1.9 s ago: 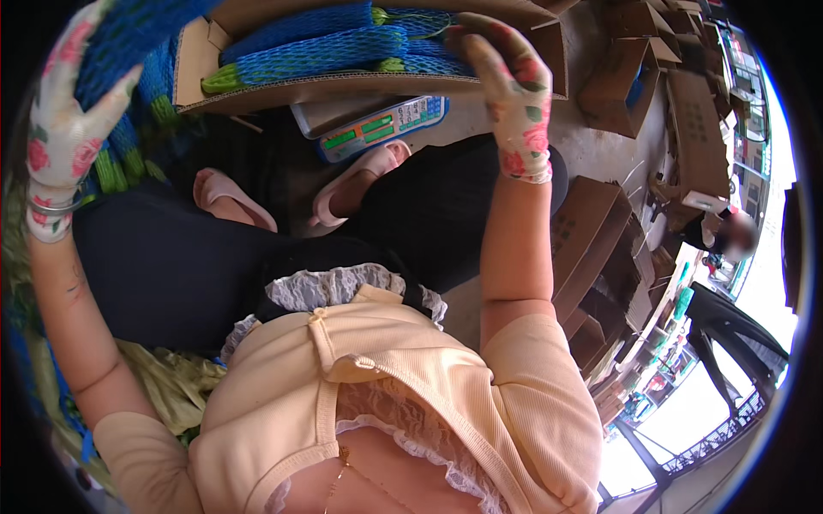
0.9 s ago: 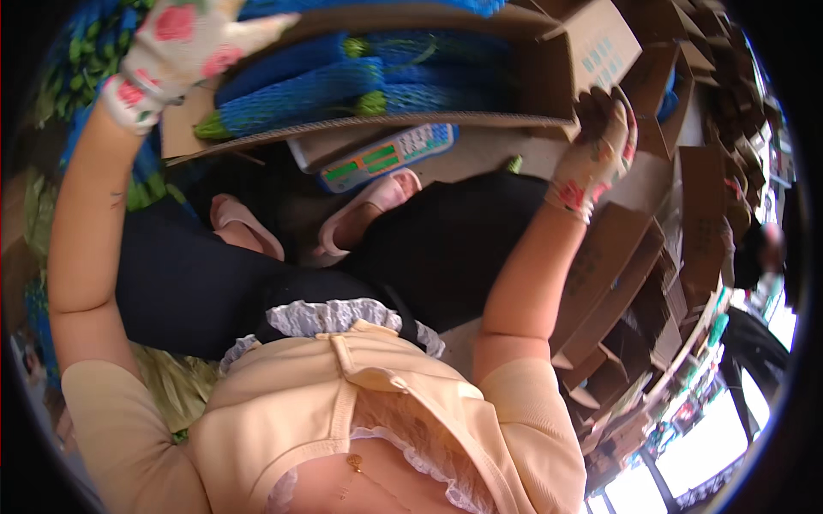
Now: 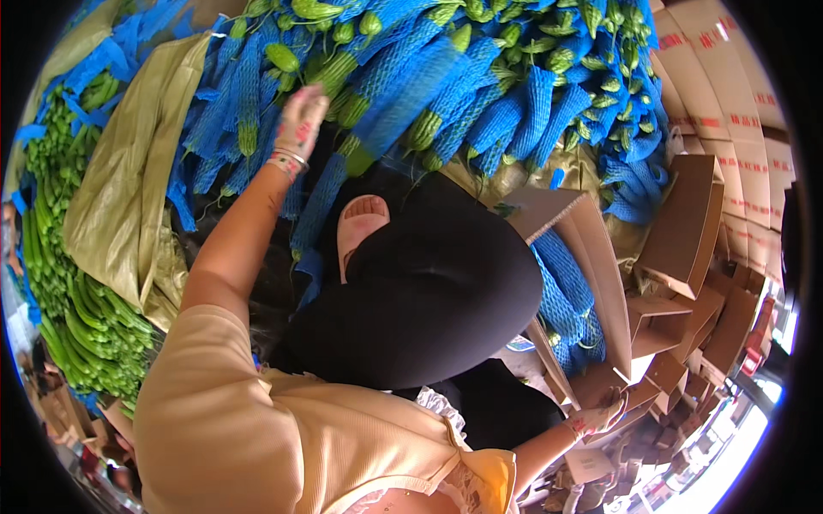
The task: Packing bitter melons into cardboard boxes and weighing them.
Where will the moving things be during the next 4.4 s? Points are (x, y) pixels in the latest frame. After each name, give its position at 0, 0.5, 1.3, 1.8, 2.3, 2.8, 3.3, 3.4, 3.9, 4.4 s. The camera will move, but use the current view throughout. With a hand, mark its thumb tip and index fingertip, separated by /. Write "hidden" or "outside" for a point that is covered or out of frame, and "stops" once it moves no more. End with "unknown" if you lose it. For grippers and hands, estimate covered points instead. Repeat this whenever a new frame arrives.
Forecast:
long open cardboard box: (568, 293) (568, 293) (568, 293) (568, 293) (568, 293) (554, 313) (558, 316) (557, 316) (564, 312) (564, 301)
long cardboard box with green print: (630, 382) (630, 382) (630, 382) (630, 382) (630, 382) (622, 366) (617, 365) (612, 382) (666, 428) hidden
bitter melon in blue foam net: (248, 96) (243, 85) (598, 359) (566, 352) stops
left hand: (322, 101)/(317, 87) (256, 123)/(239, 121) (564, 328)/(596, 287) (536, 335)/(538, 327) (530, 110)/(553, 66) (482, 159)/(467, 147) (477, 164)/(460, 151) (478, 165)/(461, 152) (495, 172)/(472, 151) (496, 177)/(470, 159)
right hand: (623, 404)/(625, 394) (628, 399)/(630, 391) (604, 417)/(610, 409) (601, 417)/(607, 408) (608, 414)/(615, 405) (600, 357)/(602, 350) (576, 357)/(575, 354) (569, 377)/(567, 375) (656, 487)/(675, 482) unknown

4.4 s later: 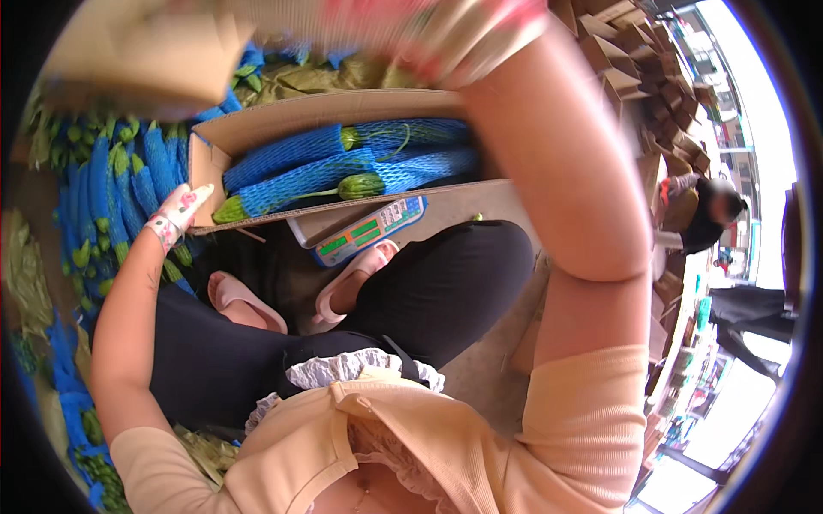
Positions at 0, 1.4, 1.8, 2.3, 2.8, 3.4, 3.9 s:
long open cardboard box: (345, 159) (580, 195) (587, 201) (623, 229) stops
long bitter melon in blue net with exposed tip: (483, 218) (483, 218) (483, 218) (483, 218) (483, 218) (543, 270) (651, 232)
left hand: (212, 184)/(198, 197) (443, 178)/(446, 173) (322, 153)/(322, 145) (268, 165)/(271, 157) (277, 158)/(283, 150) (240, 179)/(245, 166) (244, 159)/(249, 122)

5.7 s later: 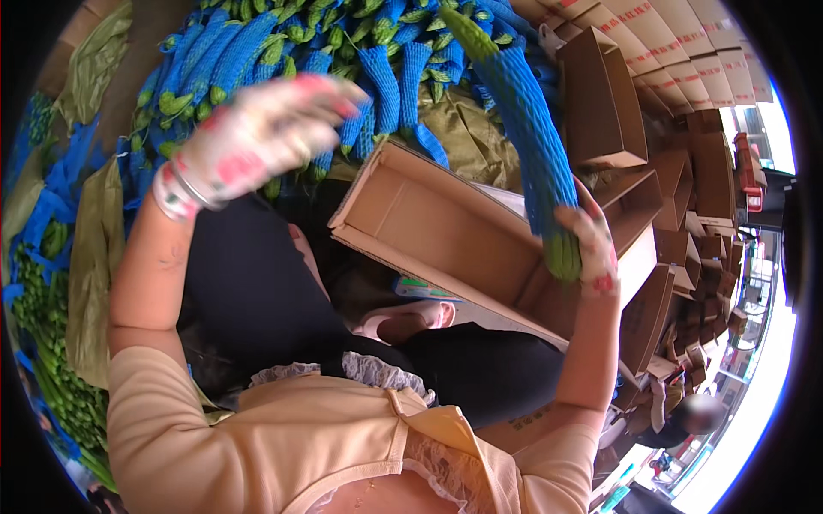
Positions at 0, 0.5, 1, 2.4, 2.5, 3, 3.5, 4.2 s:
long bitter melon in blue net with exposed tip: (527, 135) (460, 104) hidden hidden hidden hidden (440, 143) (440, 143)
bitter melon in blue foam net: hidden (280, 130) (281, 132) (147, 190) (135, 188) (570, 274) (409, 228) (416, 225)
bitter melon in blue foam net: hidden (244, 123) (244, 123) (96, 127) (109, 110) (464, 198) (503, 221) (407, 200)
left hand: (325, 148)/(348, 106) (246, 170)/(245, 162) (272, 172)/(262, 158) (80, 213)/(160, 127) (75, 198)/(180, 99) (467, 200)/(468, 169) (451, 216)/(492, 195) (356, 147)/(377, 130)
right hand: (562, 209)/(552, 176) (451, 90)/(446, 96) (307, 128)/(305, 113) (190, 315)/(219, 141) (177, 323)/(226, 118) (547, 326)/(553, 284) (422, 243)/(423, 195) (410, 233)/(420, 183)

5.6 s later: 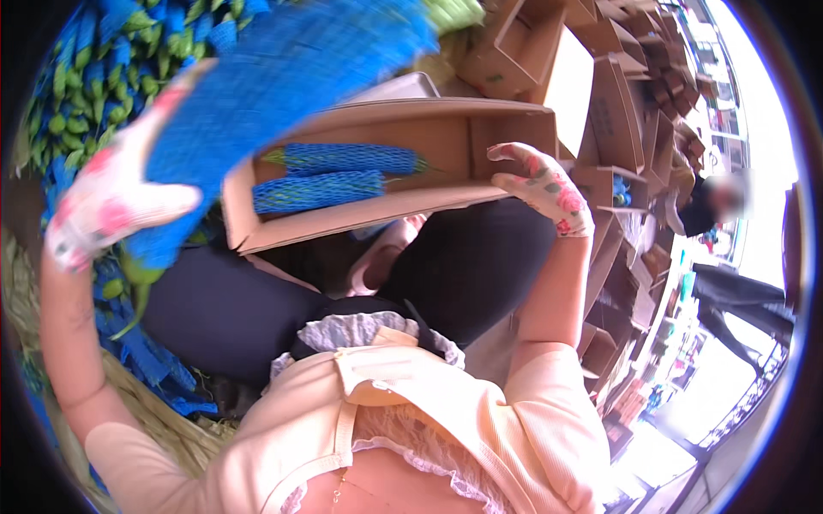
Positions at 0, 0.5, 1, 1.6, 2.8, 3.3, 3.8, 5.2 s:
long cardboard box with green print: (392, 173) (398, 158) (384, 159) (412, 156) (420, 164) (426, 178) (383, 185) (383, 185)
bitter melon in blue foam net: (276, 90) (465, 159) (430, 151) stops
bitter melon in blue foam net: hidden hidden hidden (120, 185) (185, 152) (202, 137) (202, 137) hidden
long-stemmed bitter melon in blue net: hidden hidden (214, 91) (214, 91) (214, 91) (214, 91) (226, 89) (130, 162)
bitter melon in blue foam net: hidden hidden (208, 132) (208, 132) (208, 132) (208, 132) (223, 138) (119, 186)
pair of bitter melons in blue nets: hidden hidden hidden hidden hidden hidden (236, 57) (213, 115)
left hand: (187, 201)/(201, 73) (427, 174)/(448, 129) (137, 122)/(150, 115) (137, 193)/(99, 186) (160, 156)/(159, 148) (227, 116)/(219, 99) (219, 96)/(218, 95) (98, 199)/(129, 148)
right hand: (500, 184)/(495, 162) (497, 195)/(498, 190) (508, 201)/(501, 179) (526, 198)/(518, 179) (523, 197)/(517, 178) (529, 205)/(520, 183) (262, 68)/(262, 65) (194, 126)/(220, 113)

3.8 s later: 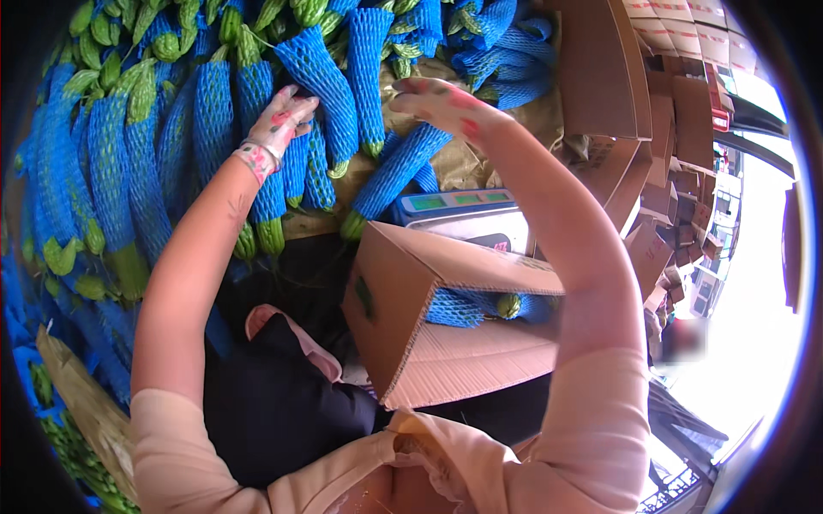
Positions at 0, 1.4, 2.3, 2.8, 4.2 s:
long-stemmed bitter melon in blue net: (325, 96) (167, 163) (240, 363) outside (221, 342)
bitter melon in blue foam net: (296, 161) (132, 184) (189, 409) outside (184, 443)
pair of bitter melons in blue nets: (370, 71) (288, 116) (588, 333) (452, 343) (443, 305)
left hand: (313, 100)/(304, 91) (94, 197)/(164, 123) unknown
right hand: (401, 114)/(393, 101) (262, 122)/(295, 113) (585, 391)/(585, 326) (463, 362)/(449, 290) (379, 330)/(375, 297)

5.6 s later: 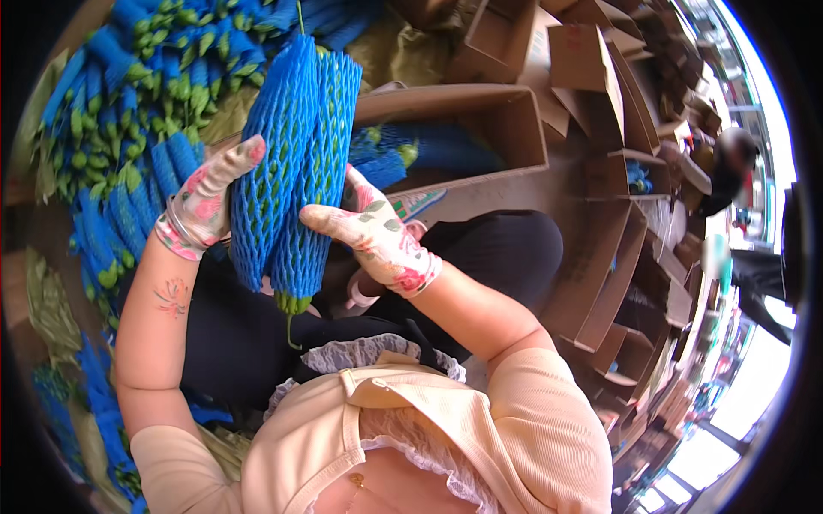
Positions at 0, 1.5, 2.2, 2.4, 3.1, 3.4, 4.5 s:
long-stemmed bitter melon in blue net: (273, 161) (473, 152) (446, 168) stops
bitter melon in blue foam net: (316, 180) (572, 92) (418, 138) (410, 136) (400, 133) stops
bitter melon in blue foam net: hidden hidden hidden hidden hidden (126, 237) (138, 192)
left hand: (249, 125)/(295, 132) (466, 167)/(464, 145) (420, 197)/(426, 180) (297, 174)/(313, 151) (104, 161)/(107, 152) (120, 199)/(121, 199) (126, 196)/(124, 192)
right hand: (305, 214)/(311, 149) (566, 108)/(592, 64) (459, 138)/(443, 116) (463, 129)/(453, 115) (429, 157)/(410, 118) (434, 156)/(421, 111) (457, 156)/(446, 118)

